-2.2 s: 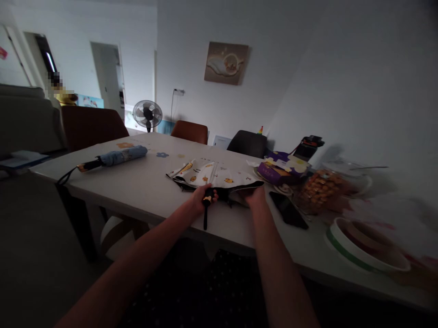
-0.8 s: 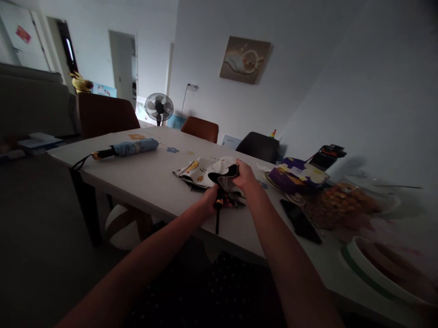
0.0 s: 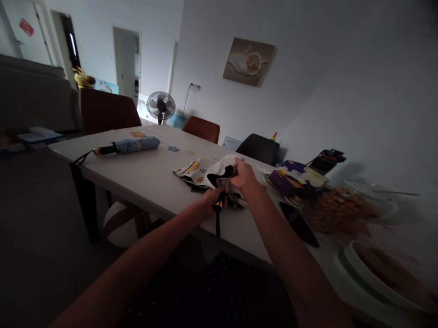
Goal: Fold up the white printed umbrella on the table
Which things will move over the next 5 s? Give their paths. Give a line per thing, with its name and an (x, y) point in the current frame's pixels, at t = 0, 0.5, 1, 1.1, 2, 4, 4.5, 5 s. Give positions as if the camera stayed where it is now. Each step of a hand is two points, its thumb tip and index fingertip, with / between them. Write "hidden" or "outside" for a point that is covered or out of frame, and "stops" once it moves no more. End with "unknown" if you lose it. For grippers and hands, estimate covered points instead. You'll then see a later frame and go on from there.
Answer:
white printed umbrella: (215, 175) (217, 177) (217, 178) (217, 179) (222, 180) (214, 177) (235, 167) (229, 181)
right hand: (233, 158)/(232, 157) (232, 152)/(230, 154) (235, 166)/(235, 163) (254, 171)/(252, 169) (263, 181)/(259, 180) (223, 168)/(220, 169) (267, 180)/(258, 181) (267, 189)/(265, 190)

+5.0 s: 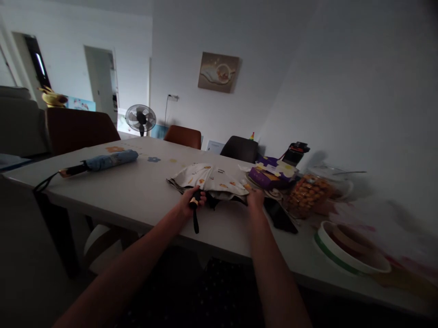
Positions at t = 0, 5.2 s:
white printed umbrella: (209, 183) (199, 183)
right hand: (245, 186)/(244, 187) (218, 174)/(214, 172)

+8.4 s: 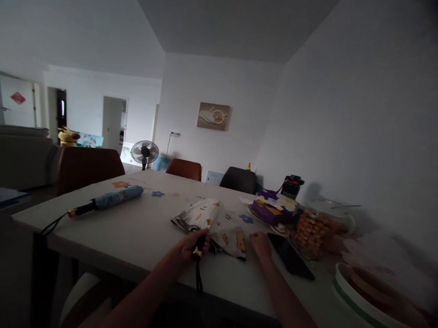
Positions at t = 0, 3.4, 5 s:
white printed umbrella: (209, 223) (209, 218) (201, 218)

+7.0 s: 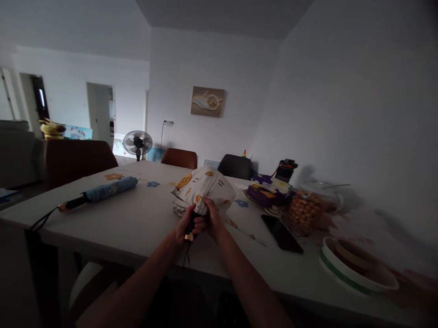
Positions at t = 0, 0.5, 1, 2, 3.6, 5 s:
white printed umbrella: (203, 194) (214, 192) (210, 196) (196, 200) (206, 202) (210, 207)
left hand: (195, 204)/(196, 217) (204, 210)/(211, 212) (202, 208)/(205, 221) (191, 208)/(195, 212) (203, 215)/(209, 222) unknown

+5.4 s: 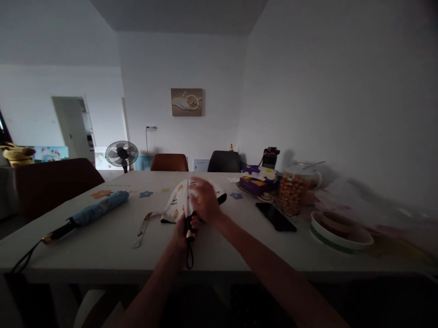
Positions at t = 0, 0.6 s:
right hand: (195, 195)/(190, 190) (224, 197)/(223, 206)

